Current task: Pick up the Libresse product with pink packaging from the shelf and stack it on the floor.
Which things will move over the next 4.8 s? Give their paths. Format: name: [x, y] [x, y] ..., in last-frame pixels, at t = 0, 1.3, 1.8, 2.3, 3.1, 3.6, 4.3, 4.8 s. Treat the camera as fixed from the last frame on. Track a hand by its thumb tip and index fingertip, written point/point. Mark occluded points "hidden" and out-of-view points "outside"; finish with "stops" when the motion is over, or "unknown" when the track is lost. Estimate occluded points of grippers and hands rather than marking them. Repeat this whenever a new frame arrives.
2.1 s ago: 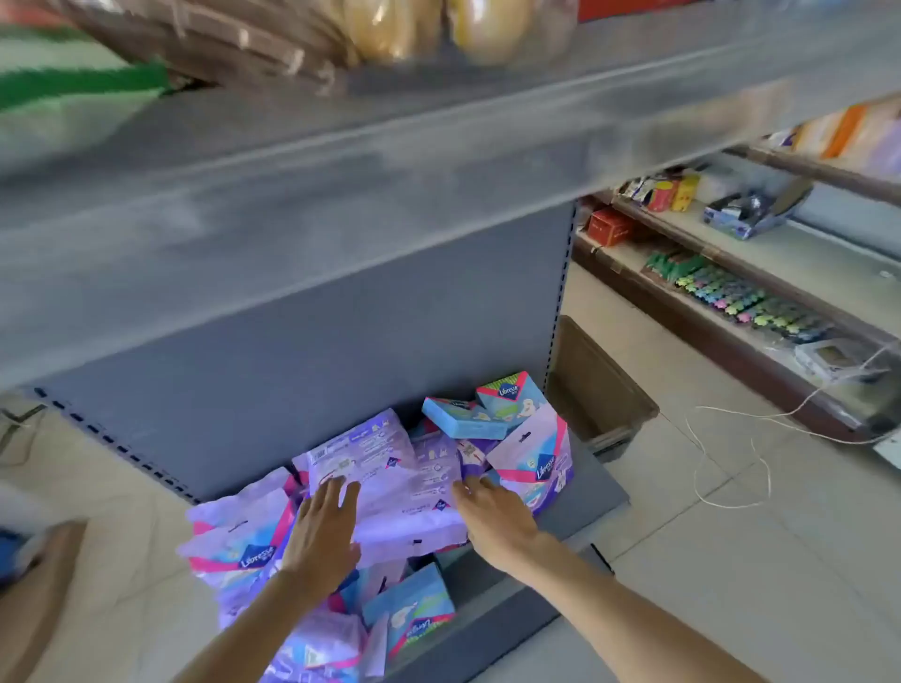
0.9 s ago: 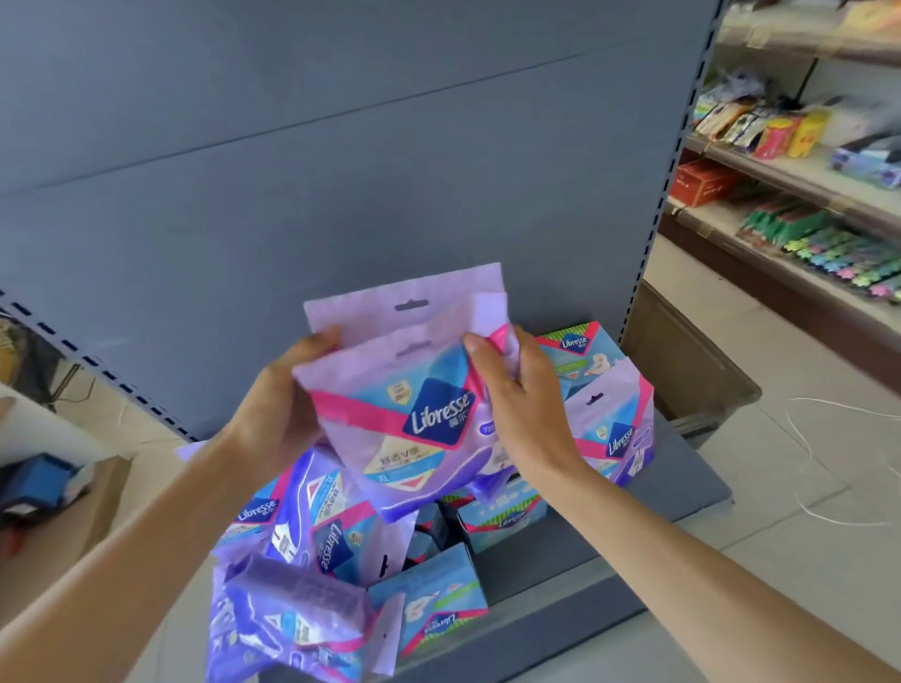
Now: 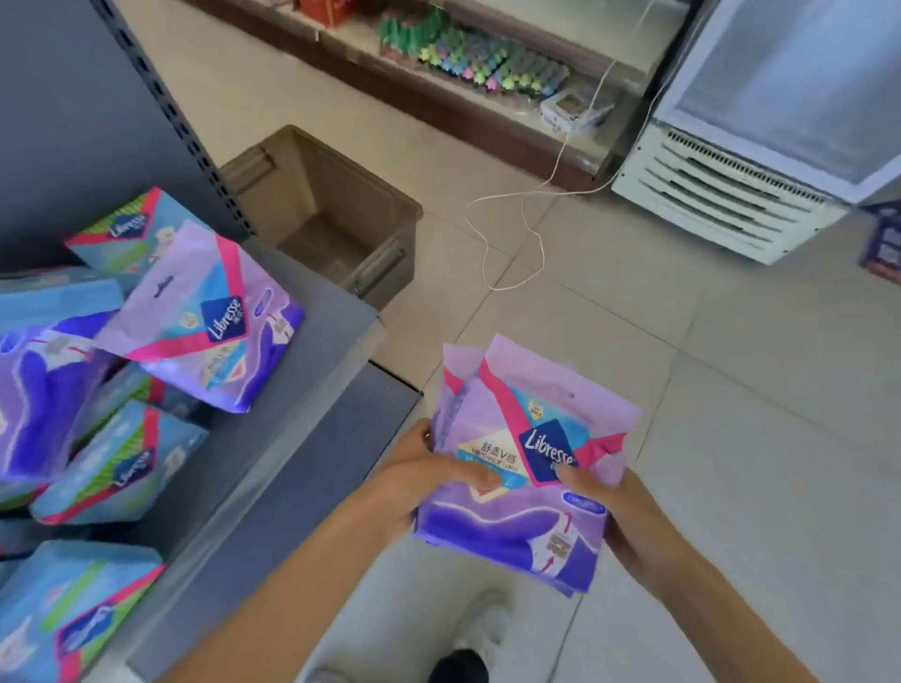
pair of pink-purple Libresse packs: [524, 472] [481, 471] stops
pink-purple Libresse pack: outside outside outside outside outside outside [71, 431] outside
left hand: [501, 489]/[489, 440] [474, 470]/[465, 454] [472, 443]/[467, 425] [359, 364]/[364, 358] outside outside outside outside
right hand: [559, 478]/[547, 447] [480, 480]/[497, 484] [509, 460]/[516, 441] [417, 327]/[415, 313] outside outside [13, 481]/[84, 393] outside/[13, 434]

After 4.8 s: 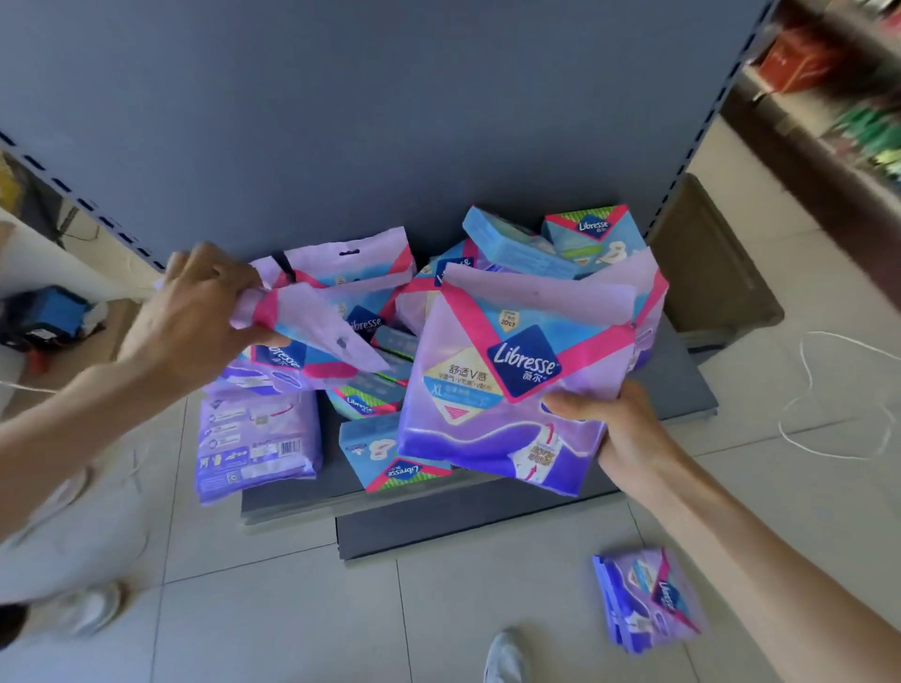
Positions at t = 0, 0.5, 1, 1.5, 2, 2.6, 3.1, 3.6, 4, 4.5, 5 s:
pink-purple Libresse pack: [518, 380] [562, 393] outside outside outside [555, 628] [566, 617] [564, 607] stops
pink-purple Libresse pack: [303, 338] [467, 322] outside outside hidden hidden hidden hidden hidden hidden hidden
pink-purple Libresse pack: [259, 437] [259, 437] [259, 437] [259, 437] [259, 437] [259, 437] [259, 437] [259, 437] [259, 437] [259, 437] [238, 431]
left hand: [277, 340]/[257, 296] [509, 276]/[468, 307] outside/[793, 649] outside [596, 660]/[586, 633] [559, 598]/[549, 582] [567, 590]/[557, 558] [637, 581]/[636, 566] [562, 458]/[574, 444] [223, 424]/[237, 410] [232, 453]/[222, 462]
right hand: [555, 419]/[544, 365] [616, 455]/[600, 392] outside outside outside [569, 635]/[575, 643] [575, 633]/[585, 658] [682, 637]/[694, 645] [634, 479]/[653, 441] [363, 425]/[371, 399] [255, 440]/[258, 424]

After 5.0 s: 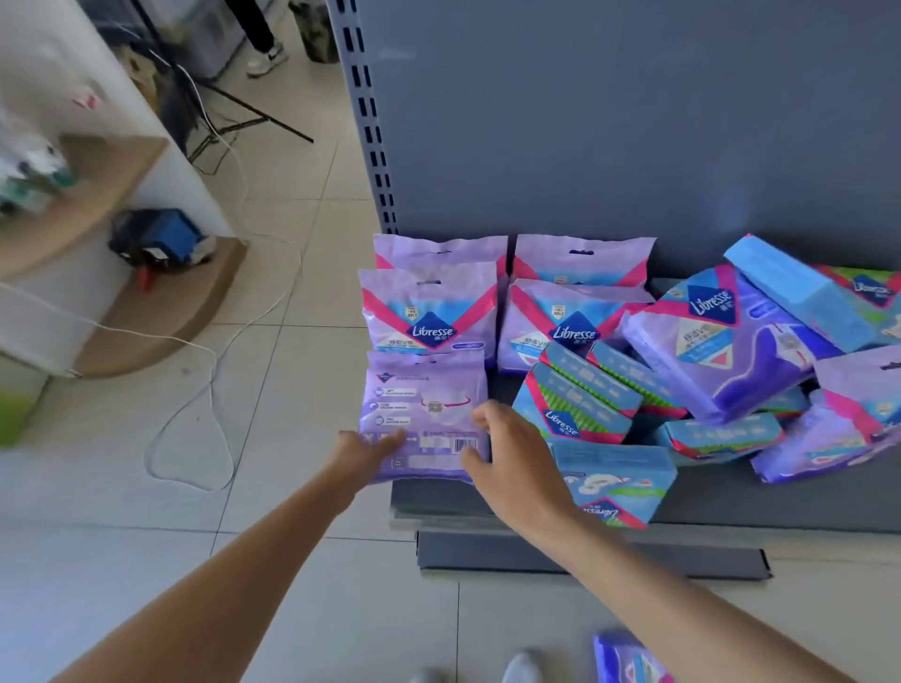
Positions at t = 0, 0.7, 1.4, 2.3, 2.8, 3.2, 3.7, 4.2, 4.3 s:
pink-purple Libresse pack: [424, 415] [481, 361] [530, 383] outside outside outside outside outside outside
pink-purple Libresse pack: [429, 317] [429, 317] [392, 336] outside outside hidden hidden hidden hidden
left hand: [404, 437]/[386, 442] [371, 334]/[362, 334] [372, 332]/[373, 336] outside outside outside outside outside/[771, 672] outside/[771, 673]
right hand: [469, 436]/[470, 418] [503, 356]/[519, 357] [572, 386]/[577, 381] outside outside outside outside outside outside

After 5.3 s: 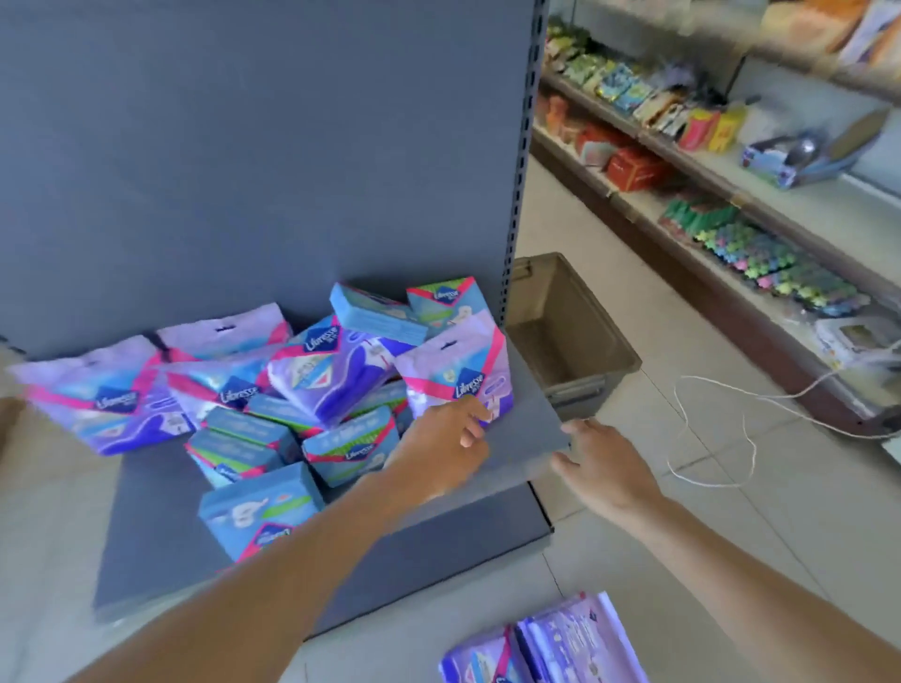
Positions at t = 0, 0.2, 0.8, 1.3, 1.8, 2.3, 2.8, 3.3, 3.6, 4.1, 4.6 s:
pink-purple Libresse pack: [458, 373] [458, 373] [458, 389] [456, 401] [476, 407] [436, 391] [434, 419] [613, 549] [647, 655] outside outside
pink-purple Libresse pack: [331, 369] [331, 369] [331, 369] [331, 369] [343, 366] [306, 354] [361, 394] [549, 470] [586, 575] hidden hidden
left hand: [474, 444]/[487, 423] [340, 455]/[356, 434] [285, 437]/[287, 389] [259, 438]/[247, 392] [305, 401]/[327, 352] [225, 346]/[240, 353] [334, 393]/[339, 406] [622, 542]/[553, 476] [627, 641]/[591, 577] outside/[500, 650] outside/[487, 648]
right hand: [553, 445]/[562, 421] [449, 424]/[456, 391] [453, 401]/[496, 373] [456, 412]/[479, 380] [482, 416]/[506, 387] [441, 382]/[475, 361] [454, 389]/[465, 383] [661, 532]/[640, 527] outside/[668, 669] outside outside

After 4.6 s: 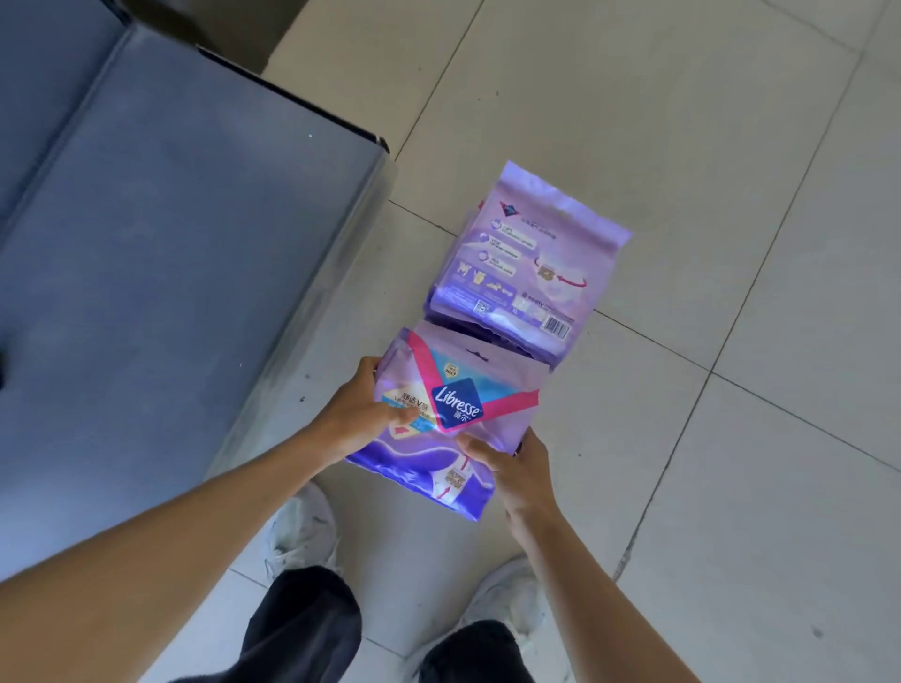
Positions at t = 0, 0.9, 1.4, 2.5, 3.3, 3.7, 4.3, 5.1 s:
pink-purple Libresse pack: [448, 423] [448, 384] stops
left hand: [422, 410]/[398, 371] [378, 343]/[374, 257] unknown
right hand: [456, 444]/[475, 412] [518, 314]/[531, 304] unknown

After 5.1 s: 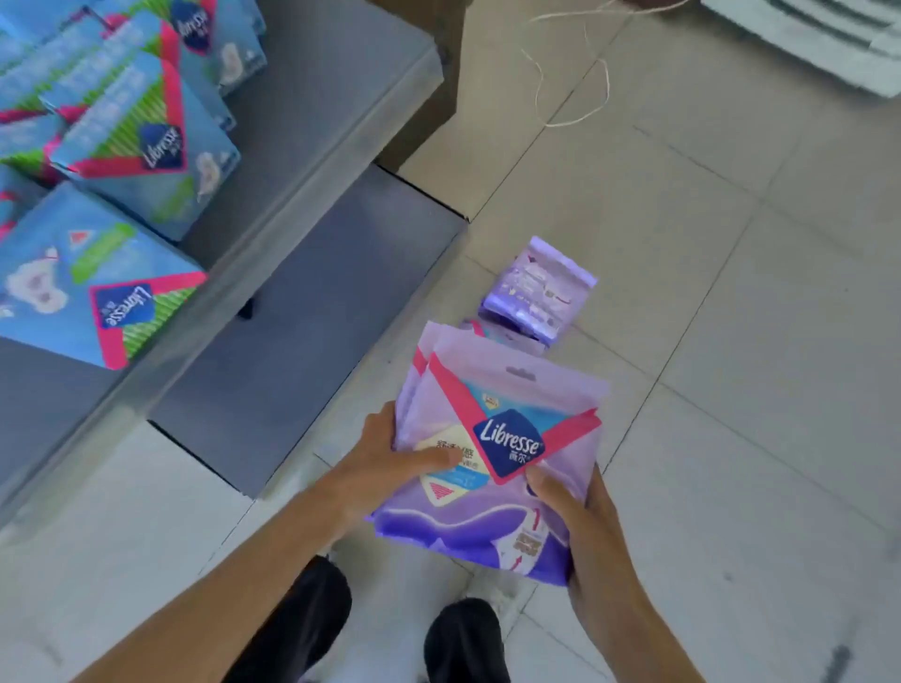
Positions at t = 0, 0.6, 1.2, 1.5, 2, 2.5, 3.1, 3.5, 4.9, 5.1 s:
pink-purple Libresse pack: [493, 458] [434, 472] [440, 440] [430, 426] stops
pink-purple Libresse pack: [420, 373] [404, 421] hidden hidden hidden hidden hidden hidden hidden hidden
pink-purple Libresse pack: outside outside outside outside outside outside outside outside [600, 371] [590, 404]
left hand: [481, 462]/[448, 421] [416, 464]/[399, 446] [434, 439]/[415, 418] [420, 442]/[406, 421] [429, 351]/[441, 349] outside/[17, 81] outside outside [552, 328]/[520, 306] [554, 369]/[529, 345]
right hand: [524, 478]/[530, 441] [436, 485]/[449, 473] [443, 444]/[456, 442] [455, 483]/[483, 474] [445, 356]/[471, 312] [127, 71]/outside outside outside [638, 406]/[684, 400] [627, 445]/[671, 440]

